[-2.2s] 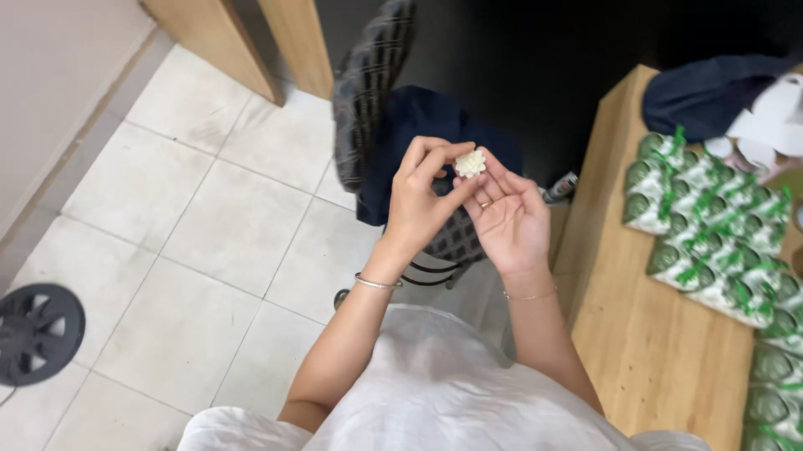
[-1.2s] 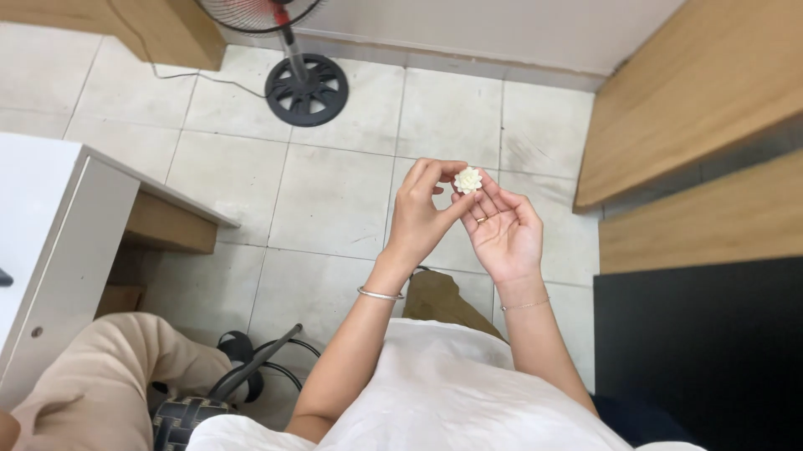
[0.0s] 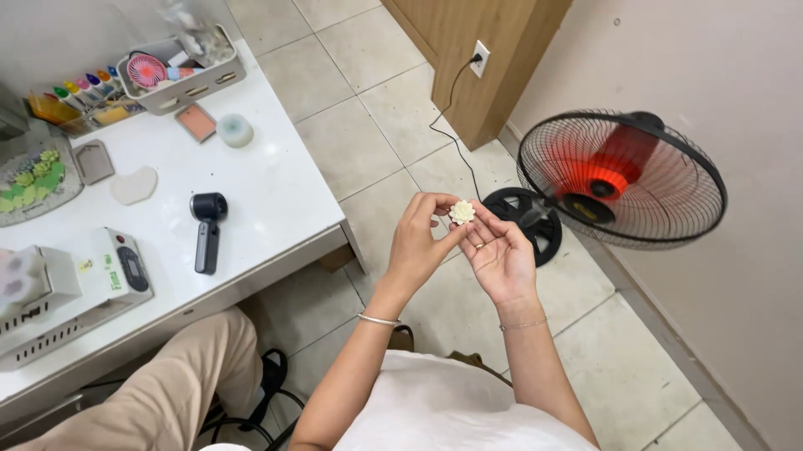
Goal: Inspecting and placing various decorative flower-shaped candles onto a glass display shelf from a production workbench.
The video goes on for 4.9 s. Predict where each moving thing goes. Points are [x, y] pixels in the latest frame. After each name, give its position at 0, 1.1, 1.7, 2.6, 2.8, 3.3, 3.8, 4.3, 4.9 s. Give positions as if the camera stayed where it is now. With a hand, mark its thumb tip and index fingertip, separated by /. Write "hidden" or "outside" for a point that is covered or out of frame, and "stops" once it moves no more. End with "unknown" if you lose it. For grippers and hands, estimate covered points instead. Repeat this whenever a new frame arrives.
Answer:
small cream flower candle: [462, 212] outside outside outside outside outside outside outside outside
left hand: [469, 226]/[454, 205] outside outside outside outside outside outside outside outside
right hand: [496, 219]/[471, 202] outside outside outside outside outside outside outside outside

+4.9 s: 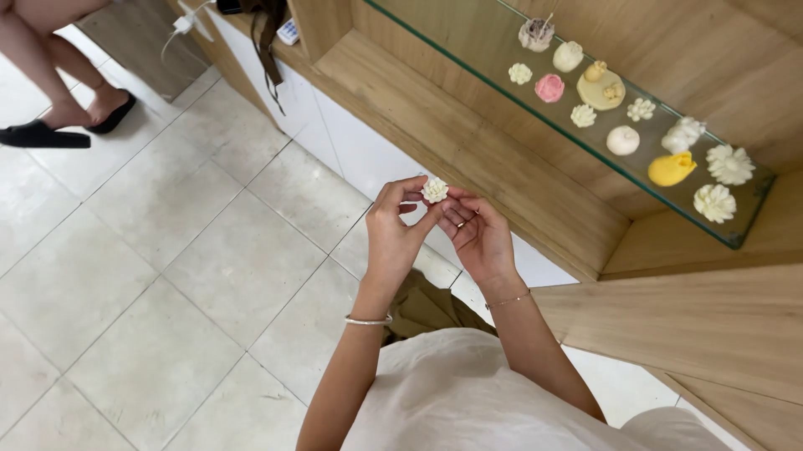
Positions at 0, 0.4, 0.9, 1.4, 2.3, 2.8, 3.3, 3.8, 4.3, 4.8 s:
small cream flower candle: [434, 190] [439, 79] [475, 34] [472, 30] [486, 13] hidden hidden hidden hidden hidden
left hand: [447, 206]/[425, 181] [439, 93]/[432, 63] [471, 47]/[476, 21] [468, 47]/[471, 22] [497, 153]/[508, 150] [584, 349]/[596, 352] outside outside outside outside
right hand: [470, 199]/[456, 192] [469, 108]/[460, 100] [490, 101]/[479, 94] [486, 93]/[478, 85] [491, 221]/[493, 208] [565, 430]/[573, 415] outside outside outside outside

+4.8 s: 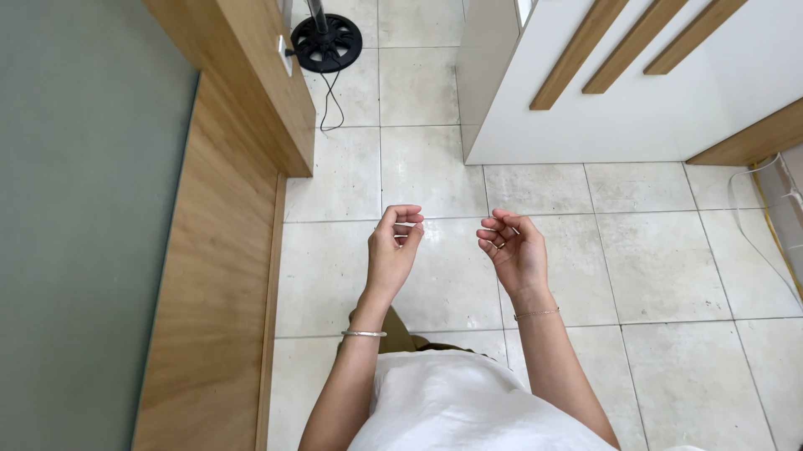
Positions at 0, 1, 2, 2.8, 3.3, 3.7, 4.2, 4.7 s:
left hand: [421, 226]/[418, 212] outside outside outside outside outside outside outside
right hand: [509, 218]/[497, 214] outside outside outside outside outside outside outside

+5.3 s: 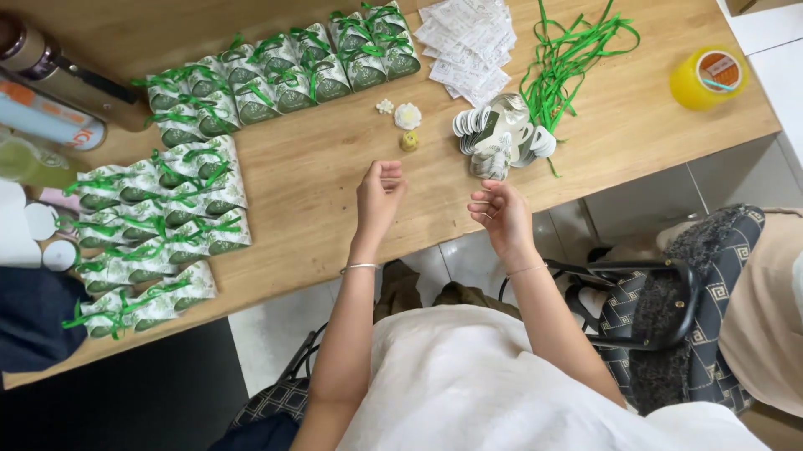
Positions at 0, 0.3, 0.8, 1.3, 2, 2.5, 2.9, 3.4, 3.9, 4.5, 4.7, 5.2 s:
yellow-green tulip bud candle: [409, 140] [409, 140] [415, 145] [402, 135] [369, 150] [300, 261] outside outside outside outside outside outside
left hand: [405, 178]/[397, 164] [417, 162]/[402, 134] [418, 160]/[414, 134] [409, 130]/[394, 131] [383, 137]/[359, 163] [361, 302]/[266, 320] outside outside outside outside outside outside
right hand: [498, 186]/[486, 184] [486, 182]/[477, 180] [483, 148]/[472, 149] [463, 135]/[448, 140] [392, 144]/[368, 139] [315, 241]/[273, 254] outside outside outside outside outside outside

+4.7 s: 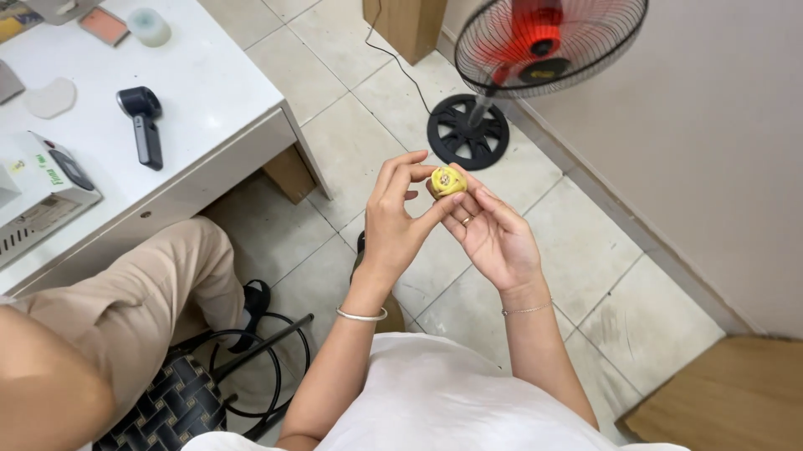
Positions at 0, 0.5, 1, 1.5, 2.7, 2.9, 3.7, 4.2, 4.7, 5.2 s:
yellow-green tulip bud candle: [447, 183] outside outside outside outside outside outside outside outside outside
left hand: [458, 196]/[434, 171] outside outside outside outside outside outside outside outside outside
right hand: [482, 190]/[454, 166] outside outside outside outside outside outside outside outside outside

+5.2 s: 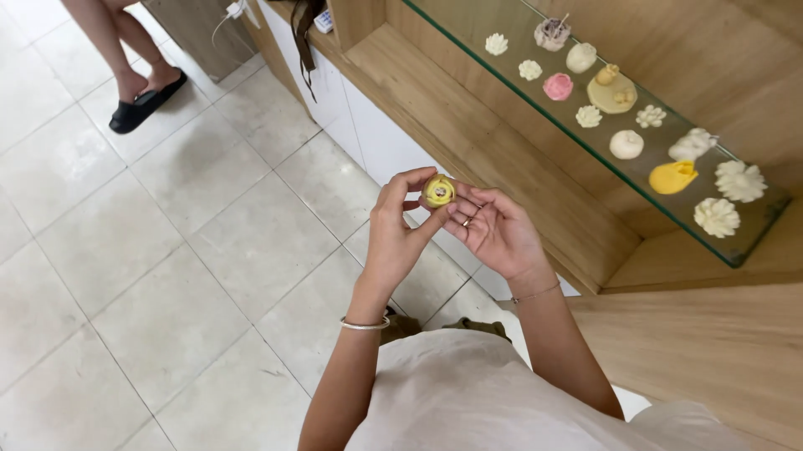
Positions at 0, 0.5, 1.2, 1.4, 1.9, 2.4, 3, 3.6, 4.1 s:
yellow-green tulip bud candle: [438, 192] [444, 80] outside outside [515, 0] [516, 2] outside outside hidden
left hand: [449, 205]/[432, 172] [444, 92]/[447, 52] outside outside [509, 5]/outside [505, 10]/outside [473, 17]/[485, 7] [528, 281]/[552, 287] outside
right hand: [481, 190]/[456, 187] [485, 96]/[460, 86] [519, 52]/[506, 38] [508, 48]/[497, 34] [491, 47]/[483, 32] [484, 52]/[478, 37] [478, 96]/[480, 79] [513, 356]/[529, 335] outside

